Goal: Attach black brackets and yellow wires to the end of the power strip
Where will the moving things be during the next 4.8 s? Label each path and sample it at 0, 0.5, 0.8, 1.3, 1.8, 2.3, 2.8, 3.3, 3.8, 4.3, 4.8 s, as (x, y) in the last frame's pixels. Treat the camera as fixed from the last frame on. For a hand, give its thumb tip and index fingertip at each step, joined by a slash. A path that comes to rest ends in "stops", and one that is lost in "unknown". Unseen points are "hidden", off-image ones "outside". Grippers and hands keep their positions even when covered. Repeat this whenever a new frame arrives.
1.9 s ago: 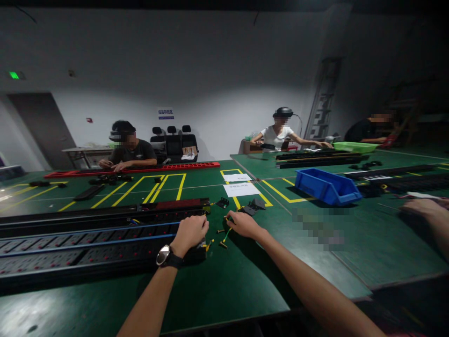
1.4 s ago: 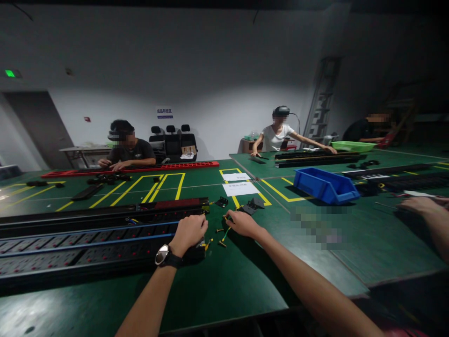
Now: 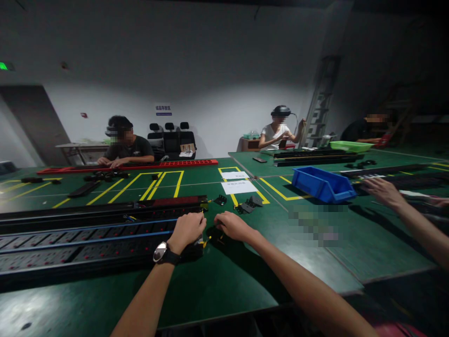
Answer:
left hand: (205, 219)/(202, 225) (204, 218)/(202, 223) (206, 222)/(207, 227) (205, 224)/(205, 229) (202, 232)/(201, 238) (199, 235)/(199, 242) (200, 236)/(198, 244) (203, 234)/(207, 237) (202, 229)/(206, 231) (211, 236)/(205, 240) (208, 238)/(203, 242)
right hand: (219, 226)/(214, 226) (207, 225)/(208, 224) (205, 228)/(211, 223) (209, 227)/(210, 224) (212, 240)/(209, 237) (211, 240)/(208, 238) (210, 241)/(207, 238) (210, 240)/(211, 236) (215, 223)/(217, 223) (236, 196)/(236, 204) (234, 198)/(235, 205)

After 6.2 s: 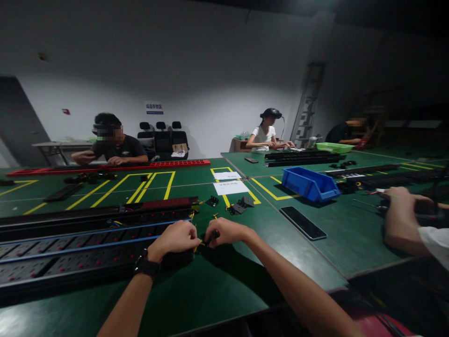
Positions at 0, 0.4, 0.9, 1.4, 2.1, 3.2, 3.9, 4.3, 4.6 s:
black bracket: (237, 209) (237, 209) (237, 209) (237, 209) (237, 209) (237, 209) (229, 203) (224, 213) (210, 238)
black bracket: (247, 201) (247, 201) (247, 201) (246, 201) (256, 195) (252, 201) (251, 202) stops
short yellow wire: (210, 239) (216, 226) (228, 225) stops
right hand: (212, 247)/(205, 245) (219, 228)/(218, 231) (247, 191)/(245, 193) (246, 205)/(245, 198) (260, 194)/(257, 196) (250, 200)/(251, 201) (230, 199)/(234, 203) (221, 212)/(222, 210) (213, 243)/(209, 236)

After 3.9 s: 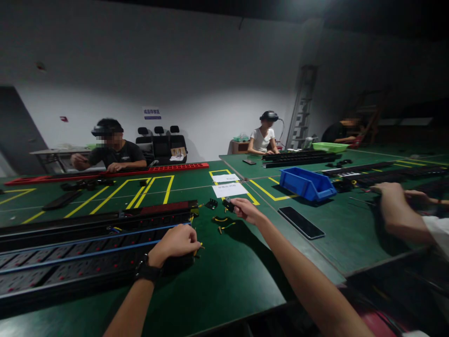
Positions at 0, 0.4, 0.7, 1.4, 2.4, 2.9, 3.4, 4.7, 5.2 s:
black bracket: (229, 205) (224, 215) (211, 240) (201, 246) stops
left hand: (199, 244)/(193, 250) (200, 242)/(193, 250) (199, 243)/(193, 249) (205, 237)/(191, 250) (198, 248)/(196, 247) stops
right hand: (229, 201)/(233, 205) (221, 214)/(222, 213) (213, 245)/(209, 238) (201, 248)/(206, 245) (203, 249)/(207, 244) stops

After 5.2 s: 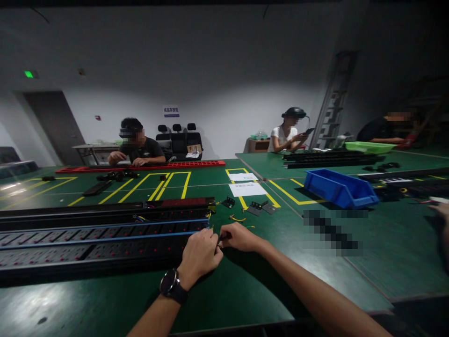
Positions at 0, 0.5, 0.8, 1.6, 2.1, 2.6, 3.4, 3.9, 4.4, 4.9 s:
black bracket: (220, 242) (221, 241) (220, 240) (219, 247) (218, 250) stops
short yellow wire: (238, 220) (238, 220) (238, 220) hidden hidden hidden hidden (221, 207) stops
left hand: (216, 247)/(215, 247) (216, 247)/(216, 245) (216, 247)/(215, 245) (216, 247)/(215, 247) (214, 227)/(210, 235) (199, 216)/(196, 226) stops
right hand: (221, 246)/(223, 242) (221, 246)/(222, 242) (222, 246)/(222, 242) (233, 216)/(234, 215) (233, 219)/(229, 219) (219, 207)/(217, 202) (221, 203)/(219, 200) (231, 197)/(226, 197) (229, 204)/(228, 198) (233, 201)/(231, 200)

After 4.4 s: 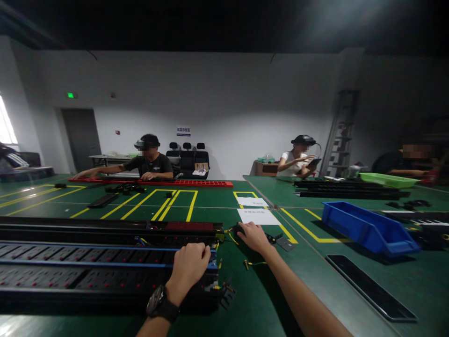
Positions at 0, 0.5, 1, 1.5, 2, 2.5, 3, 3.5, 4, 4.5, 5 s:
right hand: (240, 232)/(238, 225) (243, 230)/(241, 228) (237, 231)/(233, 229) (232, 235)/(228, 230) (230, 232)/(228, 231) (231, 235)/(229, 233) (230, 234)/(230, 227) (266, 237)/(263, 236) unknown

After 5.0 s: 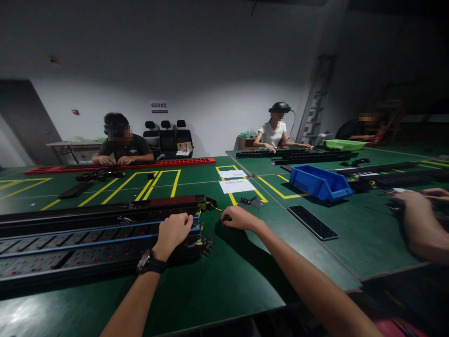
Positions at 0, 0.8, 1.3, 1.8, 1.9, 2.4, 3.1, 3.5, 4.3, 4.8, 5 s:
short yellow wire: (224, 221) (204, 218) (199, 216) (198, 211) (200, 207) (201, 217) (201, 220) (199, 221) (201, 223) (204, 223) (204, 223)
left hand: (191, 216)/(186, 227) (203, 218)/(207, 218) (196, 211)/(198, 214) (196, 207)/(197, 211) (198, 210)/(198, 212) (199, 220)/(200, 220) (200, 221)/(198, 221) (197, 220)/(196, 222) (198, 221)/(199, 224) (202, 223)/(204, 224) (202, 223)/(205, 221)
right hand: (226, 223)/(221, 223) (208, 217)/(205, 215) (218, 206)/(216, 205) (218, 208)/(216, 209) (218, 209)/(216, 209) (216, 211)/(215, 212) (214, 213)/(214, 215) (214, 214)/(214, 217) (213, 215)/(214, 219) (247, 191)/(243, 192) (254, 195)/(250, 193)

